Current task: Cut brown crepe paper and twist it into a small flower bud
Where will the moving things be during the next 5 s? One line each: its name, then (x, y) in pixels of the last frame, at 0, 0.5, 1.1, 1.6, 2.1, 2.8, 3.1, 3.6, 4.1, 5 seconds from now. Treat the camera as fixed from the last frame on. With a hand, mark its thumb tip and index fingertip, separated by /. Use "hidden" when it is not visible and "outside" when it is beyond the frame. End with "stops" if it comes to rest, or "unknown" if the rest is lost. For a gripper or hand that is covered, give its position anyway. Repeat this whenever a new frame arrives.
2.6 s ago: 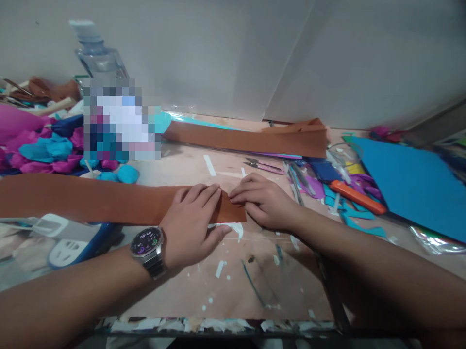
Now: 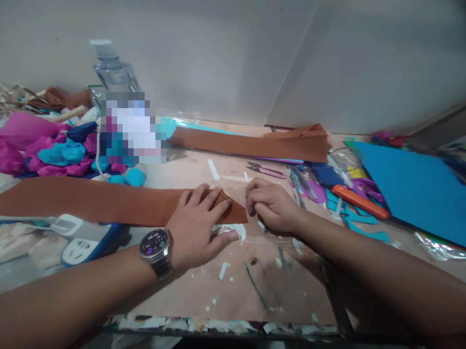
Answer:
long brown crepe paper strip: (131, 206) (133, 203) (134, 196) (123, 208) (116, 213) (123, 214) stops
left hand: (239, 235)/(230, 203) (228, 220)/(227, 185) (230, 220)/(230, 173) (222, 221)/(227, 220) (218, 210)/(217, 218) (218, 213)/(214, 224) (223, 226)/(220, 231) (223, 228)/(225, 235) (217, 220)/(217, 228) (226, 233)/(227, 239)
right hand: (257, 204)/(251, 216) (258, 194)/(247, 199) (244, 194)/(245, 200) (245, 231)/(243, 221) (238, 213)/(237, 218) (236, 227)/(238, 229) (236, 233)/(233, 229) (237, 232)/(231, 218) (234, 235)/(232, 210) (237, 233)/(231, 232)

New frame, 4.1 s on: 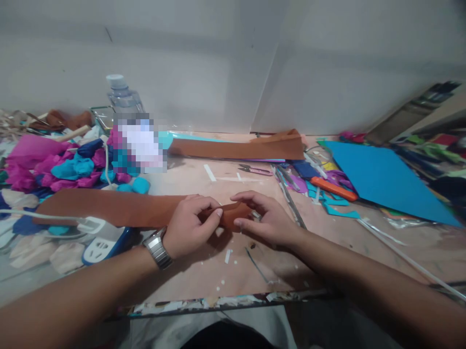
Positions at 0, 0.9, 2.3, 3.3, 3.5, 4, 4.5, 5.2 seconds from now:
left hand: (220, 210)/(220, 218) (228, 220)/(229, 225) (232, 218)/(234, 222) (233, 220)/(234, 223) (231, 221)/(233, 223) (229, 218)/(231, 219) (230, 222)/(232, 223) (232, 221)/(235, 227)
right hand: (235, 221)/(231, 202) (237, 218)/(232, 218) (235, 219)/(236, 219) (237, 219)/(237, 222) (236, 220)/(236, 221) (241, 213)/(239, 215) (243, 216)/(241, 219) (240, 220)/(238, 220)

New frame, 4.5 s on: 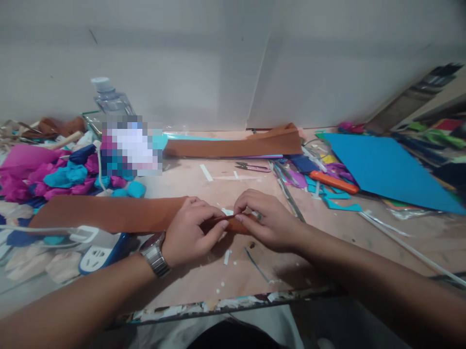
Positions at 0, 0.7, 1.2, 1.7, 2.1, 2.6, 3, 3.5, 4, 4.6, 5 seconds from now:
left hand: (227, 223)/(229, 224) (229, 222)/(233, 228) (227, 221)/(232, 228) (228, 221)/(230, 233) (227, 221)/(226, 236) (229, 222)/(231, 229) (223, 221)/(226, 232) (227, 222)/(225, 232) (229, 220)/(224, 231) (229, 221)/(229, 229) (228, 219)/(229, 227)

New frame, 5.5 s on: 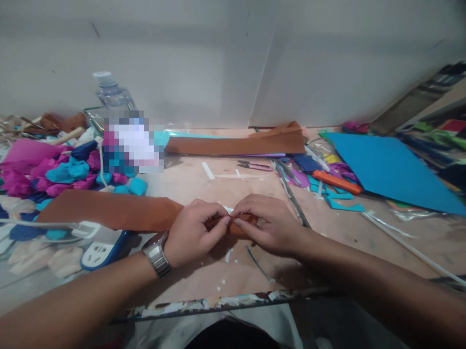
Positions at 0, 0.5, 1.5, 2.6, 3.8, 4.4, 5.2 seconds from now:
left hand: (228, 218)/(230, 224) (228, 218)/(230, 224) (232, 216)/(232, 221) (232, 220)/(230, 223) (232, 224)/(232, 229) (235, 236)/(233, 232) (235, 231)/(235, 234)
right hand: (238, 220)/(233, 219) (237, 219)/(234, 219) (238, 215)/(236, 219) (237, 217)/(236, 221) (237, 223)/(239, 226) (239, 226)/(243, 231) (237, 233)/(240, 230)

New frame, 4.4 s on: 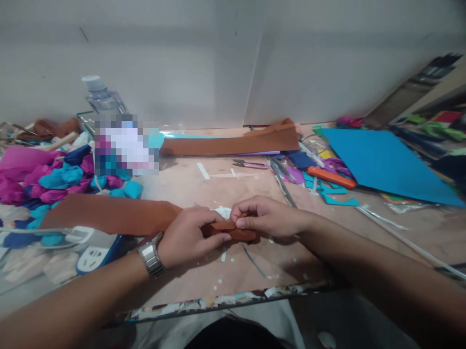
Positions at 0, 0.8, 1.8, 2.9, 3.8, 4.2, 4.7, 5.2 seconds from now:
left hand: (229, 235)/(227, 231) (229, 230)/(230, 234) (227, 228)/(229, 231) (225, 231)/(224, 236) (216, 227)/(220, 234) (225, 223)/(219, 234) stops
right hand: (232, 225)/(237, 230) (231, 232)/(234, 229) (229, 227)/(232, 228) (231, 225)/(232, 225) (232, 223)/(227, 225) (232, 223)/(228, 226) (229, 223)/(225, 223) (230, 219)/(228, 221)

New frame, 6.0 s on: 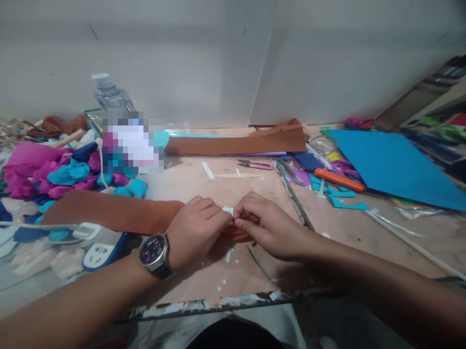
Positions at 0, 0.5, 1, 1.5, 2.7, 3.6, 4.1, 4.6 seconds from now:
left hand: (234, 234)/(232, 225) (235, 227)/(233, 228) (234, 227)/(232, 232) (222, 211)/(223, 216) (229, 222)/(235, 219) (221, 226)/(223, 233) stops
right hand: (237, 221)/(237, 225) (236, 224)/(240, 230) (237, 228)/(239, 233) (235, 220)/(232, 206) (236, 225)/(233, 216) (236, 224)/(232, 217) (234, 226)/(234, 227) (238, 216)/(232, 222)

